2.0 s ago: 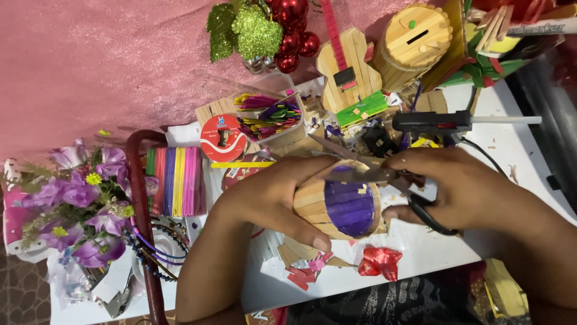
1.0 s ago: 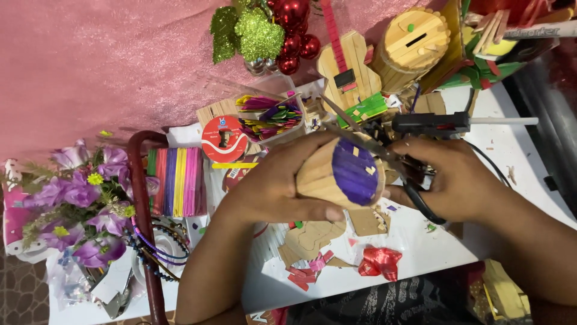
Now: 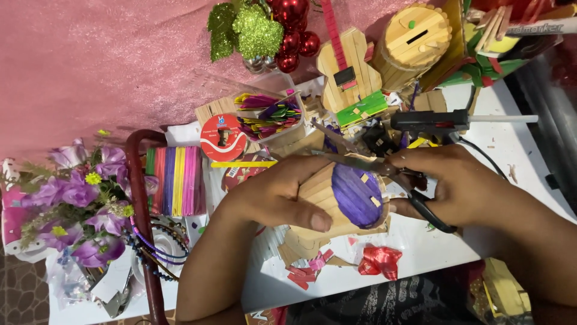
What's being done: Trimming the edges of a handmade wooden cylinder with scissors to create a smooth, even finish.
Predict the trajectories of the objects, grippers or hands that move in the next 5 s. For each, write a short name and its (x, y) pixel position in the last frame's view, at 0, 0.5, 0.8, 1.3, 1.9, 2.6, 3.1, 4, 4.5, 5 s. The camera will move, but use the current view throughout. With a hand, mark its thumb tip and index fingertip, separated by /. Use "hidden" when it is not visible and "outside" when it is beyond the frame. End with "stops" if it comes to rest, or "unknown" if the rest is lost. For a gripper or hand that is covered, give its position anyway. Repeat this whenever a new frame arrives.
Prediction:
popsicle-stick cylinder with purple base: (341, 196) (336, 202) (333, 209) (342, 189) (341, 200) (340, 175) (341, 200) (342, 164) (346, 182) (346, 191)
black-handled scissors: (389, 171) (391, 175) (388, 179) (389, 164) (386, 171) (389, 157) (390, 169) (389, 149) (393, 158) (390, 164)
left hand: (326, 224)/(359, 176) (322, 210)/(358, 181) (318, 214)/(331, 206) (340, 239)/(350, 156) (332, 246)/(356, 182) (332, 211)/(351, 146) (327, 234)/(356, 166) (348, 206)/(341, 123) (346, 230)/(349, 144) (342, 239)/(353, 156)
right hand: (389, 207)/(382, 170) (392, 214)/(382, 183) (389, 221)/(383, 188) (389, 205)/(386, 155) (388, 205)/(383, 173) (389, 192)/(387, 151) (393, 205)/(388, 162) (387, 192)/(387, 151) (393, 194)/(396, 154) (393, 201)/(391, 156)

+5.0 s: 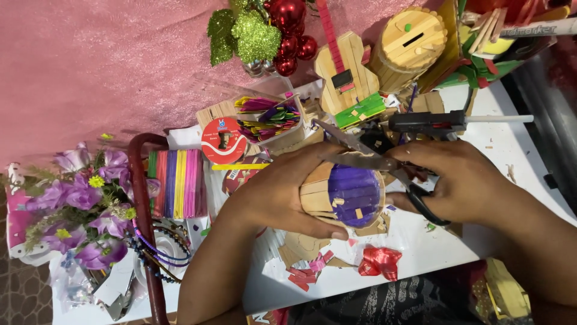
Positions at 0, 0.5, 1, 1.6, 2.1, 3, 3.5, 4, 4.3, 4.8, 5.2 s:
popsicle-stick cylinder with purple base: (343, 190) (347, 201) (339, 210) (339, 187) (336, 198) (342, 181) (342, 187) (338, 190) (334, 189) (332, 192) (338, 203)
black-handled scissors: (388, 164) (384, 172) (381, 178) (389, 162) (387, 167) (393, 159) (396, 163) (391, 166) (389, 165) (388, 164) (389, 174)
left hand: (340, 239)/(350, 157) (340, 246)/(357, 168) (322, 251)/(360, 187) (322, 201)/(347, 147) (307, 189)/(346, 157) (317, 162)/(343, 142) (312, 170)/(340, 147) (316, 163)/(343, 154) (312, 161)/(337, 157) (315, 158)/(335, 151) (325, 168)/(340, 181)
right hand: (391, 201)/(388, 156) (390, 213)/(383, 164) (386, 212)/(377, 178) (390, 196)/(389, 156) (386, 199)/(386, 161) (391, 197)/(394, 147) (391, 196)/(395, 151) (388, 205)/(386, 157) (388, 195)/(389, 156) stops

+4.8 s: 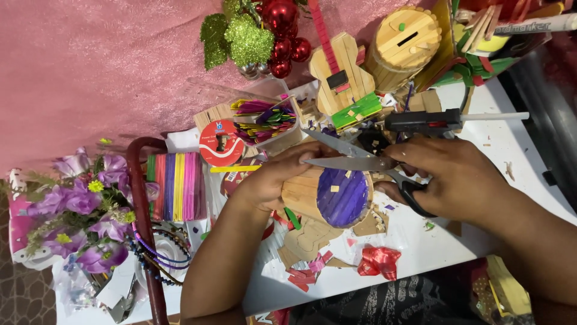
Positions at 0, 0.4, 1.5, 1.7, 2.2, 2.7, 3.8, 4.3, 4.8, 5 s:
popsicle-stick cylinder with purple base: (328, 192) (334, 204) (287, 175) (285, 199) (290, 194) (315, 192) (361, 197) (354, 208) (368, 178) (366, 178)
black-handled scissors: (380, 164) (382, 174) (410, 184) (396, 213) (378, 216) (371, 257) stops
left hand: (311, 159)/(331, 152) (320, 169)/(335, 181) (242, 160)/(266, 124) (228, 172)/(268, 142) (243, 170)/(264, 140) (294, 206)/(278, 156) (311, 206)/(329, 132) (320, 232)/(330, 137) (279, 167)/(258, 178) (285, 183)/(261, 193)
right hand: (384, 193)/(384, 155) (384, 195)/(383, 157) (421, 215)/(424, 179) (404, 232)/(407, 192) (408, 233)/(393, 206) (376, 174)/(377, 189) (400, 225)/(412, 197) (404, 209)/(399, 152) (404, 217)/(368, 104) (414, 205)/(350, 107)

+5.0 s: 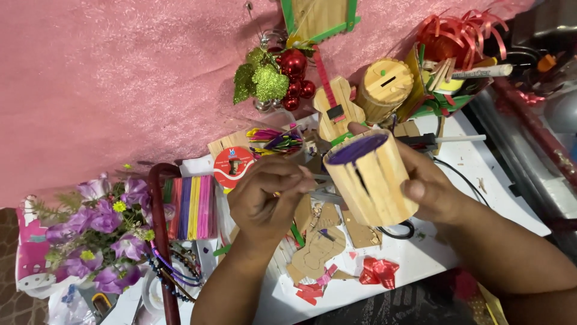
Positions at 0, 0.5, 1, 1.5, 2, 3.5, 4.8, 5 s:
popsicle-stick cylinder with purple base: (371, 178) (364, 181) (343, 181) (349, 185) (358, 191) (341, 170) (358, 193) (363, 198)
left hand: (311, 181)/(293, 190) (364, 218)/(366, 170) (359, 224)/(322, 155) (369, 231)/(340, 149) (371, 215)/(342, 162) (326, 198)/(294, 122) (369, 232)/(358, 159) (377, 243)/(363, 166)
right hand: (408, 188)/(353, 128) (387, 153)/(337, 149) (358, 227)/(374, 148) (371, 221)/(350, 182) (373, 231)/(357, 206) (421, 207)/(427, 156) (436, 187)/(426, 180) (407, 224)/(395, 192)

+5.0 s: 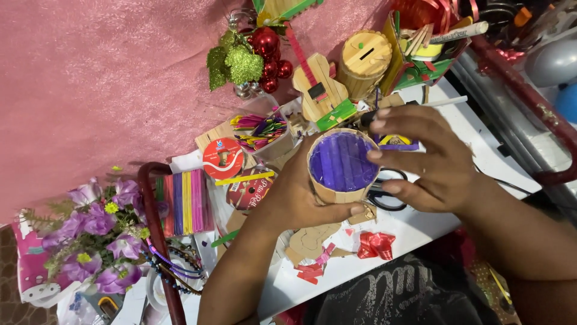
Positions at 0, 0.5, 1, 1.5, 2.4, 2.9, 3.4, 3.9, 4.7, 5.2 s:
popsicle-stick cylinder with purple base: (343, 166) (359, 178) (363, 213) (305, 153) (340, 158) (341, 154) (306, 151) (255, 140) (283, 140) (314, 164)
black-handled scissors: (373, 189) (373, 189) (373, 189) (373, 189) (373, 189) (373, 189) (361, 183) (361, 186) (392, 190) (402, 179)
left hand: (360, 209)/(340, 135) (366, 218)/(348, 152) (347, 240)/(362, 179) (325, 203)/(304, 123) (339, 179)/(321, 126) (340, 196)/(286, 116) (328, 190)/(283, 119) (261, 169)/(248, 108) (270, 186)/(258, 117) (313, 215)/(298, 134)
right hand: (387, 186)/(372, 156) (371, 216)/(343, 169) (369, 190)/(354, 188) (459, 109)/(454, 101) (370, 175)/(370, 156) (397, 157)/(394, 154) (373, 191)/(362, 166) (376, 202)/(372, 185) (421, 206)/(391, 182) (401, 217)/(385, 159)

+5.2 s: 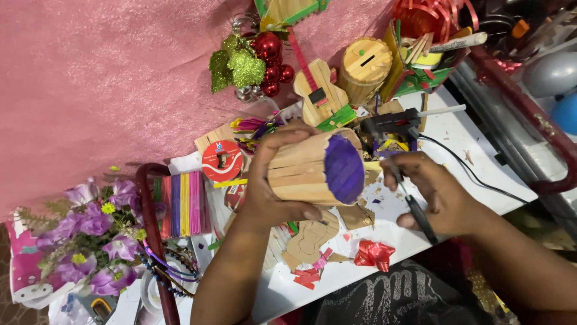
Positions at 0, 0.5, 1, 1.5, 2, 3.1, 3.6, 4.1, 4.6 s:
popsicle-stick cylinder with purple base: (316, 168) (337, 177) (336, 179) (337, 183) (338, 185) (347, 195) (343, 208) (342, 186) (341, 201)
black-handled scissors: (402, 185) (391, 166) (395, 162) (392, 163) (392, 163) (396, 175) (386, 178) (386, 167) (385, 172)
left hand: (315, 219)/(301, 138) (338, 221)/(321, 148) (330, 223)/(320, 148) (315, 212)/(332, 149) (306, 201)/(335, 160) (338, 232)/(353, 171) (327, 241)/(353, 189) (336, 221)/(347, 157) (332, 233)/(345, 170)
right hand: (401, 222)/(386, 165) (382, 219)/(379, 161) (386, 200)/(389, 157) (397, 200)/(391, 160) (401, 201)/(394, 164) (401, 215)/(387, 176) (418, 204)/(386, 176) (396, 207)/(384, 162) (411, 196)/(384, 169)

